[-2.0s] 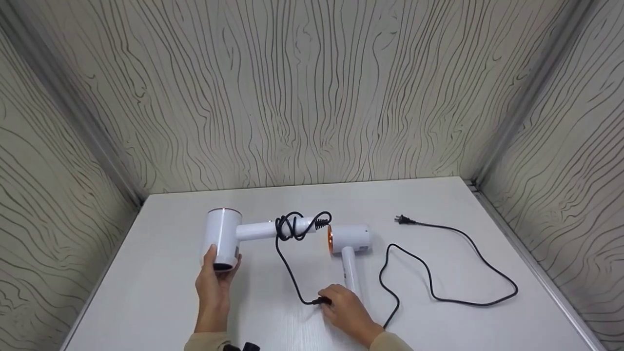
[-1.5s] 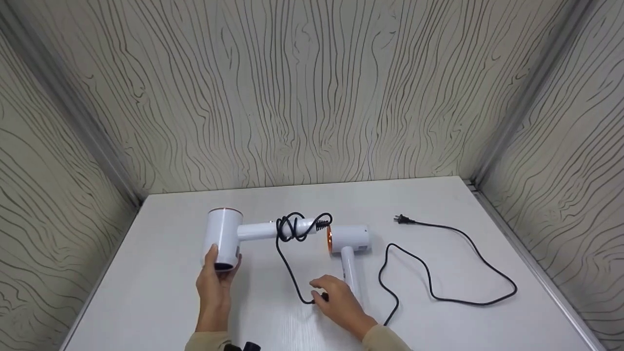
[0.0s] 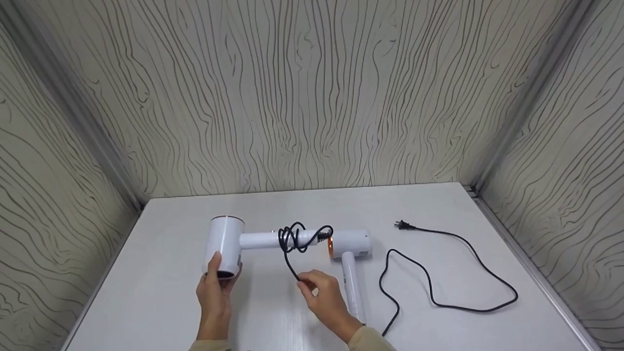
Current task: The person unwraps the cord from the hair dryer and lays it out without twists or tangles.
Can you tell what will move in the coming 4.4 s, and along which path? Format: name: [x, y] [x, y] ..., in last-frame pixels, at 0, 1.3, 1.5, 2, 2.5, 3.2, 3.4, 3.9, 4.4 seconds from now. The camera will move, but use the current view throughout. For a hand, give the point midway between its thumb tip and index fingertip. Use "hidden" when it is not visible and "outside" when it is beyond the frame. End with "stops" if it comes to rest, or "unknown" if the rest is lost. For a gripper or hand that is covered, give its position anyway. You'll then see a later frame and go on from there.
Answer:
white hair dryer with black cord: [246, 241] [232, 245] [229, 243] [229, 241] [231, 241] [229, 235] [231, 235] [235, 236] [240, 237]
left hand: [225, 261] [206, 261] [203, 259] [203, 259] [206, 258] [206, 257] [207, 256] [211, 257] [216, 257]
right hand: [304, 289] [344, 258] [342, 257] [338, 250] [336, 275] [330, 298] [327, 303] [326, 298] [322, 281]

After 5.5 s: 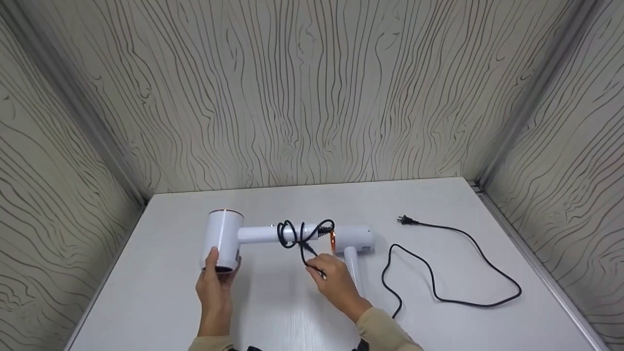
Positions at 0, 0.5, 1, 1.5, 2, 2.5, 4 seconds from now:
white hair dryer with black cord: [245, 235] [241, 239] [238, 248] [234, 246] [231, 239] stops
left hand: [222, 255] [218, 260] [212, 263] [207, 260] stops
right hand: [314, 275] [320, 272] [331, 264] [334, 264] [325, 276] [311, 299] [301, 326]

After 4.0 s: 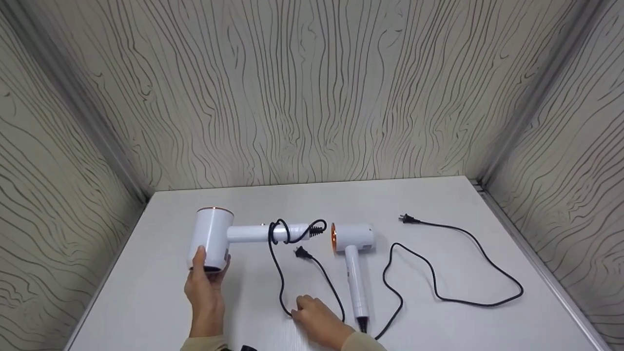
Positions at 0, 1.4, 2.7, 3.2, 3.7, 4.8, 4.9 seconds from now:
white hair dryer with black cord: [234, 234] [233, 234] [239, 234] [236, 236] [239, 243] [232, 253] [232, 254]
right hand: [302, 324] [305, 302] [297, 288] [301, 285] [311, 275] [327, 267] [328, 266]

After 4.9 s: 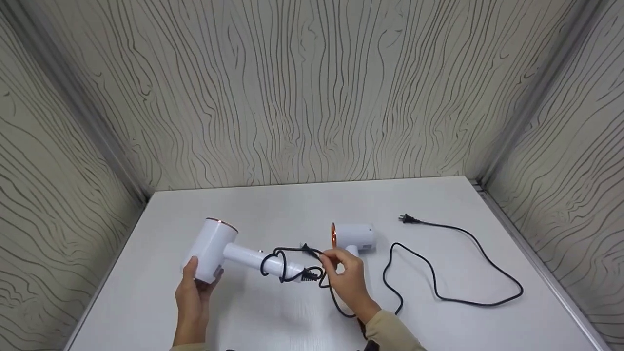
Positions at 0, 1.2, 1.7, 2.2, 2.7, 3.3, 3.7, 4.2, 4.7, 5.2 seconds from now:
white hair dryer with black cord: [232, 253] [228, 241] [229, 237] [230, 233] [226, 228] [229, 230] stops
left hand: [205, 261] [200, 253] [203, 252] [205, 250] [200, 249] [203, 250] stops
right hand: [328, 266] [314, 288] [299, 317] [290, 329] [287, 332] [283, 335] [284, 332] [287, 331] [293, 314] [294, 290]

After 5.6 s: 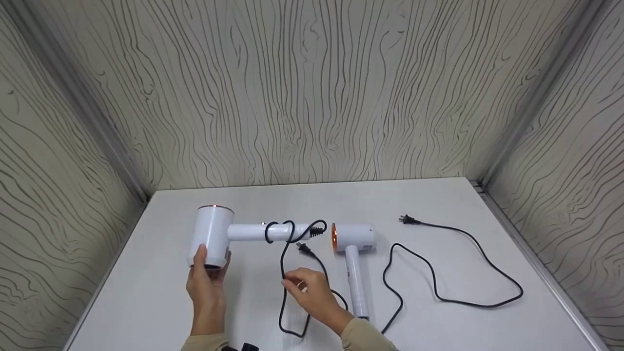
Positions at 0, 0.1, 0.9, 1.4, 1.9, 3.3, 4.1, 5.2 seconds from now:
white hair dryer with black cord: [235, 232] [235, 232] [232, 237] [226, 241] [225, 246] [220, 231] [225, 230] [228, 229]
left hand: [209, 252] [210, 251] [205, 253] [198, 254] [195, 256] [194, 247] [200, 247] [203, 248]
right hand: [288, 289] [286, 291] [299, 281] [307, 275] [321, 268] [308, 287] [296, 309] [294, 331]

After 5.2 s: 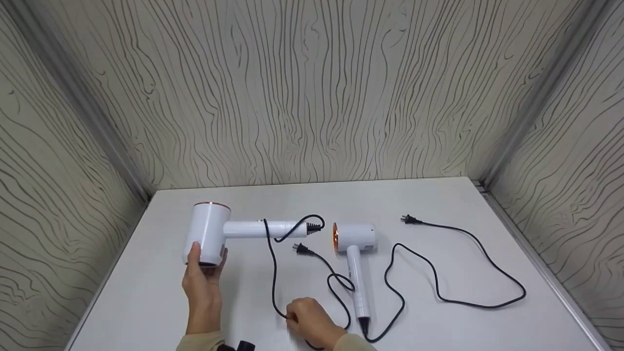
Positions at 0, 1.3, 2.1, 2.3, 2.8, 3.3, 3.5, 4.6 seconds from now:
white hair dryer with black cord: [230, 229] [234, 232] [236, 233] [236, 234] [239, 234] [240, 234] [239, 234] [234, 242]
right hand: [296, 331] [294, 312] [284, 300] [282, 297] [280, 297] [278, 294] [279, 294] [295, 280]

